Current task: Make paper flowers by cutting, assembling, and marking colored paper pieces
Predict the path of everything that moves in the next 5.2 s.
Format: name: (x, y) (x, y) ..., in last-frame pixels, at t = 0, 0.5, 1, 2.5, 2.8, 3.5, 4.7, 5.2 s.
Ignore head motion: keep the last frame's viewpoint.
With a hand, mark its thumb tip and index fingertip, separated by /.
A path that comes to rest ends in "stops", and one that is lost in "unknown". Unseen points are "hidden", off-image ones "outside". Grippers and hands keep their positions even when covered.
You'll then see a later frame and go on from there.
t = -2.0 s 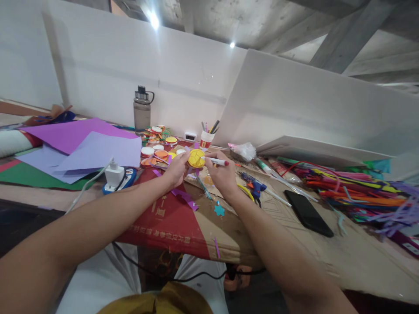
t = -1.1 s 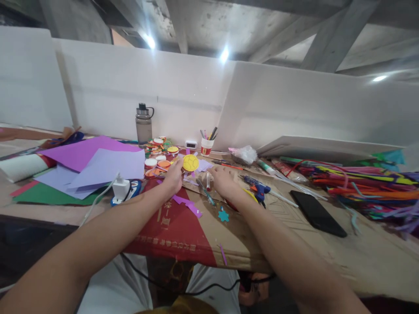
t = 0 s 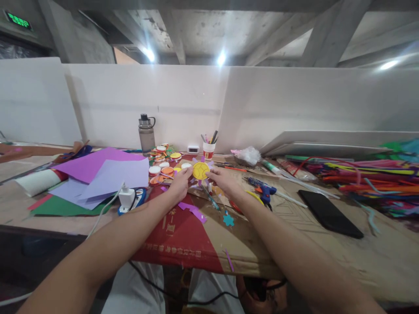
yellow-topped round paper craft: (201, 171) (200, 171) (196, 159) hidden (177, 153) stops
left hand: (195, 166)/(197, 168) (195, 166)/(197, 171) (187, 164)/(192, 165) (199, 173)/(206, 175) (200, 175)/(206, 177) (210, 189)/(217, 189) (201, 179)/(209, 176) (184, 155)/(190, 155)
right hand: (205, 173)/(206, 177) (205, 172)/(205, 175) (200, 160)/(204, 163) unknown

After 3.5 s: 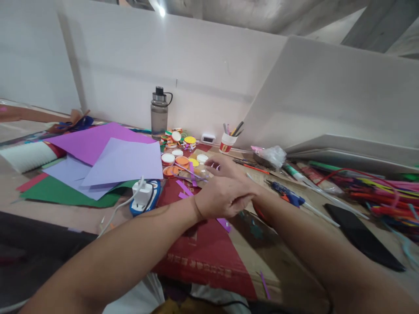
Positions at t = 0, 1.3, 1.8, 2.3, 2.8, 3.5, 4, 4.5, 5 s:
short magenta paper strip: hidden hidden hidden hidden hidden hidden (219, 213) (222, 213) (237, 179)
left hand: (253, 199)/(258, 197) (249, 186)/(260, 185) (226, 150)/(231, 150) (227, 150)/(233, 150) (230, 163)/(230, 168) (230, 167)/(228, 171) (234, 170)/(232, 174) (234, 170)/(233, 176) (244, 169)/(234, 180)

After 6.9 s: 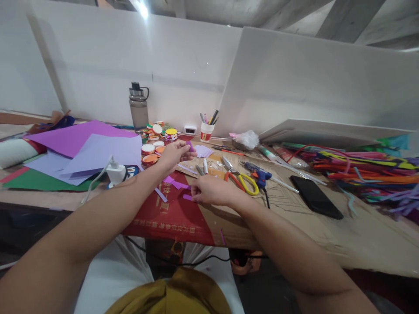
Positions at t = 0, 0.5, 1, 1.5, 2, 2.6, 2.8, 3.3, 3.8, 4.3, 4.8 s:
short magenta paper strip: (192, 147) (192, 150) (192, 149) (191, 150) (199, 152) (199, 151) (201, 152) (199, 151) (200, 150) (201, 153) (202, 149)
left hand: (192, 145)/(189, 146) (193, 144)/(190, 149) (194, 147)/(191, 149) (192, 144)/(191, 149) (200, 149)/(195, 153) (198, 145)/(195, 150) (200, 146)/(197, 152) (198, 145)/(194, 153) (193, 137)/(196, 150) (200, 148)/(198, 153) (200, 146)/(200, 153)
right hand: (194, 199)/(196, 199) (203, 160)/(204, 165) (210, 160)/(212, 166) (205, 165)/(207, 170) (200, 158)/(201, 161) (203, 152)/(205, 159) (204, 153)/(205, 159) (201, 154)/(204, 158) (202, 153)/(206, 157) (204, 148)/(201, 158) (202, 151)/(206, 158)

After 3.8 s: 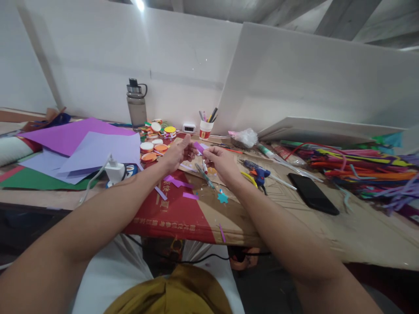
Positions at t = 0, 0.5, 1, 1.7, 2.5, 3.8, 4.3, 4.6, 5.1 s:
short magenta paper strip: (200, 148) (200, 151) (202, 147) (195, 148) (190, 147) (191, 151) stops
narrow magenta paper strip: (190, 196) (190, 196) (190, 196) (190, 196) (190, 196) (190, 196) (188, 199) (188, 202) (190, 183)
left hand: (193, 135)/(195, 148) (200, 146)/(198, 151) (200, 144)/(200, 151) (196, 144)/(192, 148) (194, 144)/(191, 148) (194, 149)/(191, 151) stops
right hand: (201, 151)/(205, 156) (203, 146)/(201, 156) (201, 149)/(206, 156) (202, 152)/(202, 160) (213, 156)/(214, 162) (193, 199)/(193, 198) (193, 201)/(192, 199) (195, 201)/(192, 202) (191, 185)/(189, 184)

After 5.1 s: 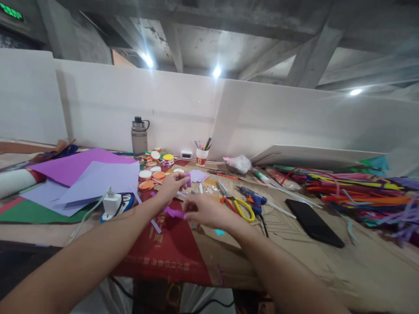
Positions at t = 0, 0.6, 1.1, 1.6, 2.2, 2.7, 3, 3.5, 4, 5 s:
narrow magenta paper strip: (185, 215) (194, 182) (192, 180) stops
right hand: (188, 216)/(186, 215) (195, 181)/(200, 182) (193, 185)/(197, 185) (194, 183)/(197, 185) (196, 183)/(198, 186) (197, 182)/(199, 186) (195, 184)/(198, 189) (194, 184)/(198, 187) (198, 178)/(199, 184) (196, 183)/(198, 188)

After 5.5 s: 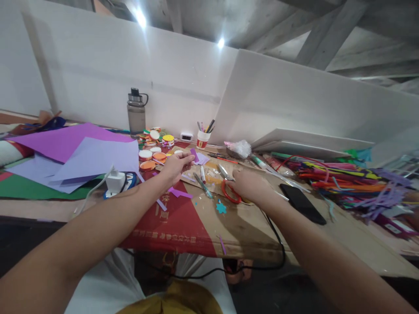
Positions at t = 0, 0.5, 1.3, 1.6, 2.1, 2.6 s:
short magenta paper strip: (194, 156) (193, 155) (200, 159) (201, 159) (198, 156) (189, 148)
narrow magenta paper strip: (194, 156) (193, 155) (200, 159) (201, 159) (198, 156) (189, 148)
red and yellow handled scissors: (232, 183) (235, 172) (214, 162) (214, 162) (213, 162) (214, 170)
left hand: (198, 156)/(192, 157) (194, 155)/(191, 156) (200, 160)/(198, 159) (203, 160)/(198, 161) (198, 156)/(195, 157) (191, 150)/(189, 150)
right hand: (226, 181)/(232, 181) (226, 177)/(229, 168) (203, 164)/(206, 155) (202, 164)/(207, 158) (204, 166)/(206, 156) (206, 171)/(204, 165)

